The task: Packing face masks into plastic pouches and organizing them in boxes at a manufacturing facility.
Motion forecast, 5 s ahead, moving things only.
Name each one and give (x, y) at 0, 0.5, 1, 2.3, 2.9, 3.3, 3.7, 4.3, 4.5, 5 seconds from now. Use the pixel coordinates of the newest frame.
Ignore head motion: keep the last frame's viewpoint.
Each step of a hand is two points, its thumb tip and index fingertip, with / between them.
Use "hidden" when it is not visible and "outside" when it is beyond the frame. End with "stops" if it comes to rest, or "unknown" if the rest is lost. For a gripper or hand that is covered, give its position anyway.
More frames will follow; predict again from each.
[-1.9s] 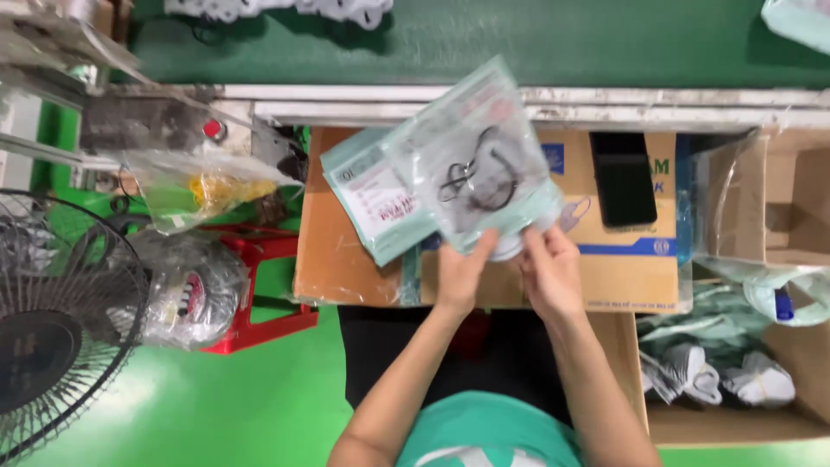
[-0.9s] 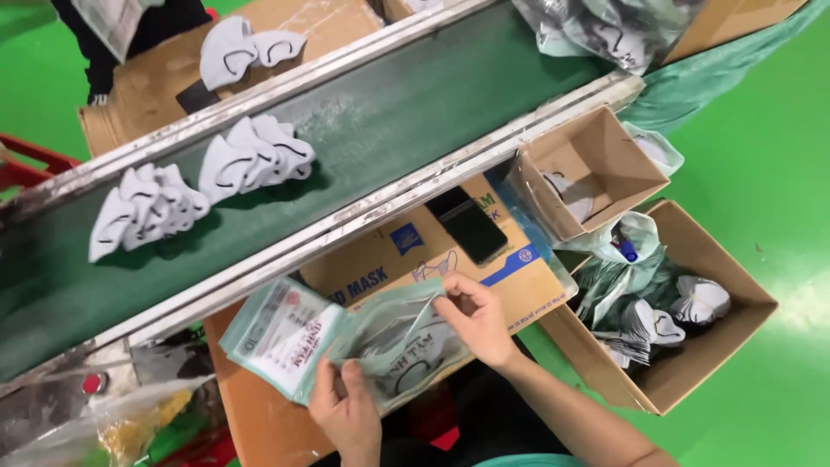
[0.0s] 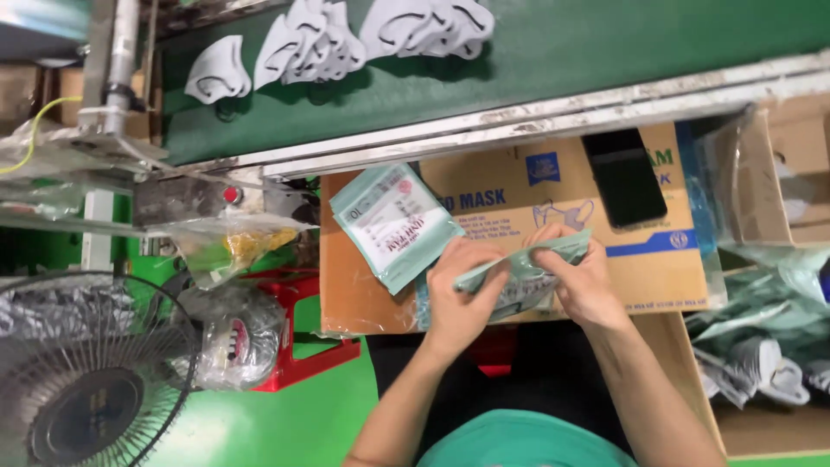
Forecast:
mint-green plastic pouch: (394, 224) (394, 224) (394, 224) (394, 224) (423, 230) (444, 223) (465, 213) (496, 286) (517, 284) (525, 293)
stack of grey face masks: (428, 26) (427, 14) (583, 241) (456, 267) (497, 272) (479, 258) (482, 234) (506, 280) (515, 298) (526, 308)
left hand: (500, 265)/(498, 255) (443, 35)/(444, 15) (548, 270)/(552, 217) (425, 275)/(424, 260) (447, 270)/(441, 261) (457, 273)/(454, 255) (476, 271)/(468, 250) (478, 286)/(475, 272) (466, 280)/(464, 272) (494, 293)/(491, 288)
right hand: (532, 261)/(534, 254) (782, 119)/(776, 95) (570, 252)/(570, 200) (475, 245)/(474, 227) (499, 260)/(510, 246) (504, 252)/(515, 236) (519, 267)/(510, 254) (544, 281)/(549, 262) (581, 254)/(580, 249) (559, 271)/(560, 261)

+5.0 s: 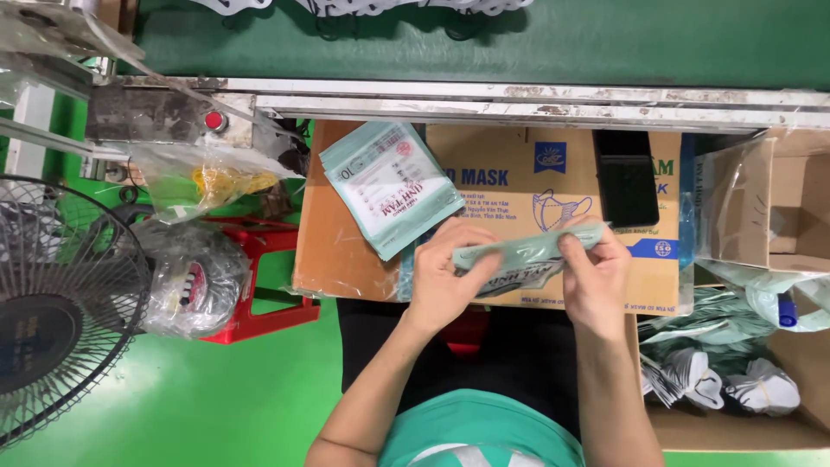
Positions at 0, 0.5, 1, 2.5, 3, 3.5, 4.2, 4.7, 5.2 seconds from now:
mint-green plastic pouch: (525, 259) (594, 196) hidden hidden hidden hidden hidden hidden hidden
stack of grey face masks: (521, 275) (575, 218) hidden hidden hidden hidden hidden hidden hidden
mint-green plastic pouch: (392, 187) (392, 187) (392, 187) (392, 187) (403, 178) (500, 171) (502, 192) (560, 248) (542, 265)
stack of grey face masks: (480, 5) (480, 5) outside (527, 213) (449, 240) (499, 224) (505, 196) (626, 274) (588, 281)
left hand: (496, 255)/(494, 249) (485, 142)/(481, 115) (529, 32)/(539, 20) (416, 233)/(415, 215) (432, 227)/(431, 219) (474, 239)/(453, 210) (523, 286)/(524, 292) (513, 252)/(515, 236) (511, 249)/(510, 245)
right hand: (556, 245)/(560, 235) (619, 223)/(620, 213) (654, 160)/(680, 118) (550, 219)/(547, 207) (480, 224)/(478, 207) (538, 221)/(544, 207) (541, 238)/(534, 229) (616, 245)/(632, 224) (597, 232)/(599, 234)

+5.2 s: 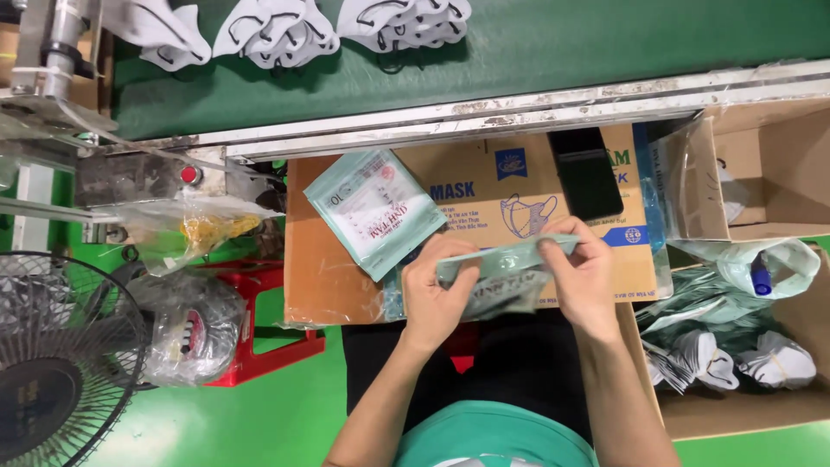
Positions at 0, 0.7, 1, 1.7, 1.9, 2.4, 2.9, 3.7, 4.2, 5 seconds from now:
mint-green plastic pouch: (373, 210) (373, 210) (373, 210) (373, 210) (373, 210) (373, 210) (373, 210) (359, 226) (440, 192) (463, 222)
stack of grey face masks: (405, 19) (400, 10) (460, 21) (521, 238) (527, 235) (515, 254) (520, 239) (439, 257) (460, 242) (458, 222)
single grey face mask: hidden (351, 9) (351, 9) (396, 19) (534, 190) hidden hidden hidden hidden hidden
left hand: (473, 264)/(471, 260) (414, 76)/(412, 20) (444, 52)/(450, 38) (426, 39)/(424, 30) (512, 182)/(514, 170) (520, 287)/(486, 204) (435, 259)/(432, 236) (415, 254)/(412, 246) (440, 265)/(417, 246) (502, 299)/(507, 290)
right hand: (557, 235)/(559, 238) outside (616, 150)/(643, 101) (547, 242)/(554, 224) (553, 231)/(562, 209) (509, 276)/(553, 200) (537, 243)/(539, 223) (459, 239)/(459, 223) (499, 232)/(505, 223) (512, 240)/(517, 226)

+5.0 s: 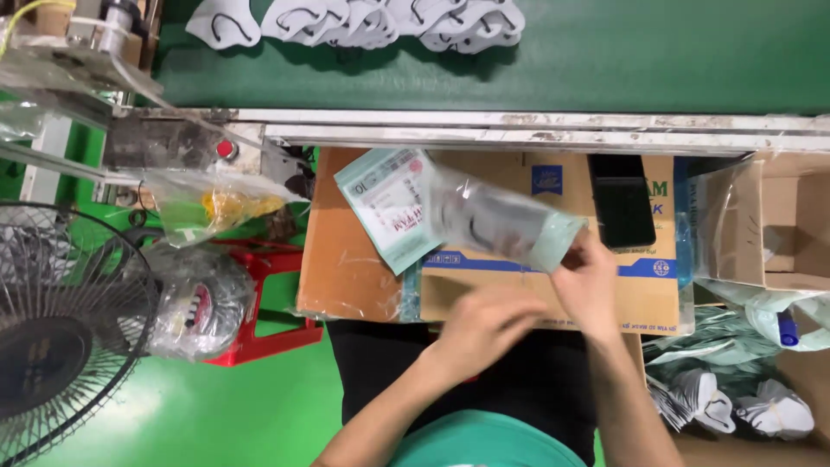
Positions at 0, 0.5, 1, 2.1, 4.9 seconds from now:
mint-green plastic pouch: (503, 221) (554, 285) (596, 320) hidden hidden
stack of grey face masks: (493, 221) (520, 286) (531, 318) hidden hidden
mint-green plastic pouch: (389, 205) (389, 205) (389, 205) (389, 205) (478, 182)
stack of grey face masks: (460, 22) (460, 22) (460, 22) (588, 187) (454, 180)
left hand: (526, 304)/(532, 296) (478, 267)/(477, 255) (491, 279)/(494, 277) (567, 200)/(599, 167) unknown
right hand: (540, 247)/(547, 233) (594, 260)/(607, 245) (566, 269)/(571, 266) (588, 201)/(626, 141) (525, 234)/(517, 219)

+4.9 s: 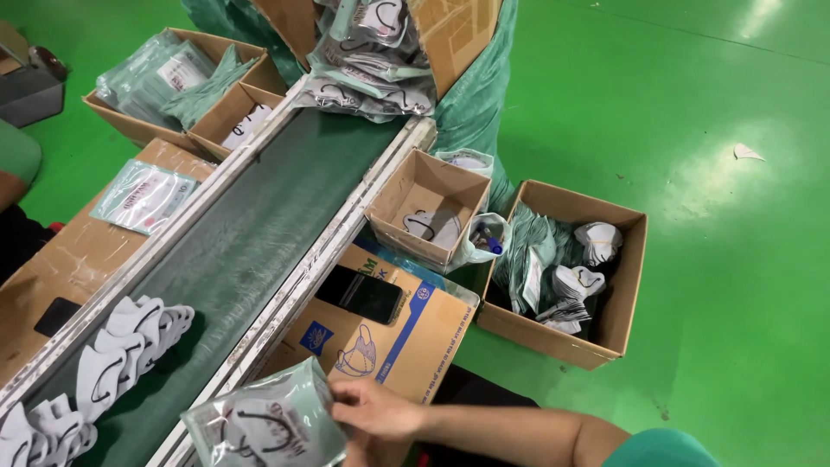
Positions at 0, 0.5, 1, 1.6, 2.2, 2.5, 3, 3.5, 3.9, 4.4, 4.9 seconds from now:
mint-green plastic pouch: (266, 422) (333, 457) (342, 446) (339, 442) hidden hidden hidden hidden hidden hidden hidden
stack of grey face masks: (270, 425) (310, 434) (360, 444) (317, 463) hidden hidden hidden hidden hidden hidden hidden
mint-green plastic pouch: hidden outside outside outside outside outside outside outside outside (278, 429) (245, 444)
stack of grey face masks: (134, 344) (134, 344) (134, 344) (134, 344) (114, 348) (266, 339) (341, 396) (355, 364) (298, 462) (307, 448) (309, 437)
right hand: (330, 404)/(318, 402) outside/(343, 459) (352, 388)/(342, 374) (355, 395)/(352, 393) (348, 212)/(334, 215) (310, 331)/(281, 296) (363, 412)/(324, 354) (364, 357)/(364, 358) (305, 434)/(300, 423) (327, 415)/(320, 398) (356, 411)/(345, 404)

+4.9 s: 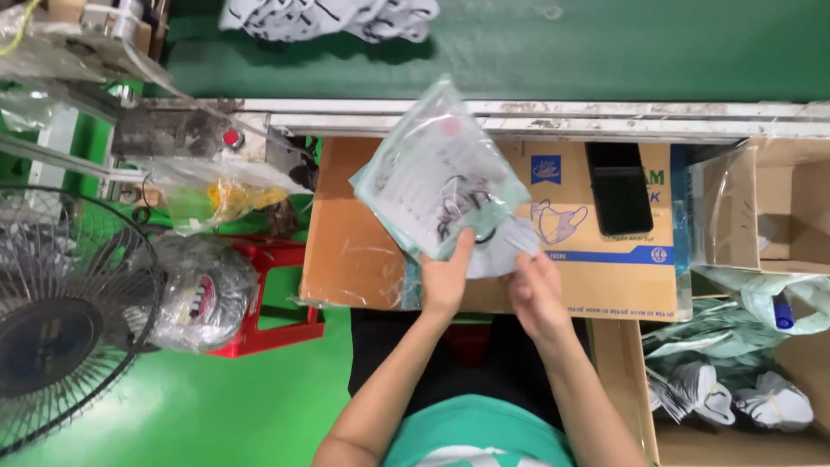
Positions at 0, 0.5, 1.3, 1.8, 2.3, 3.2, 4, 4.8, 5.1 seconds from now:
mint-green plastic pouch: (441, 175) (485, 223) (518, 290) (520, 285) (519, 279) hidden hidden hidden hidden
stack of grey face masks: (482, 231) (472, 220) (518, 300) (522, 296) (518, 289) hidden hidden hidden hidden
stack of grey face masks: (272, 16) (272, 16) (272, 16) (272, 16) (272, 16) (425, 36) (553, 234) (541, 245) (532, 244)
single grey face mask: hidden hidden hidden hidden hidden (318, 2) (482, 76) hidden hidden
left hand: (475, 241)/(466, 231) (526, 320)/(525, 321) (481, 258)/(481, 250) (485, 260)/(486, 260) (514, 277)/(512, 271) (447, 53)/(450, 44) (462, 85)/(460, 81) (515, 265)/(522, 214) (490, 258)/(482, 220)
right hand: (521, 259)/(519, 244) (532, 252)/(530, 237) (584, 248)/(585, 241) (567, 252)/(567, 251) (536, 281)/(536, 275) (581, 167)/(606, 122) (561, 242)/(569, 213) (525, 272)/(587, 204) (550, 248)/(556, 225)

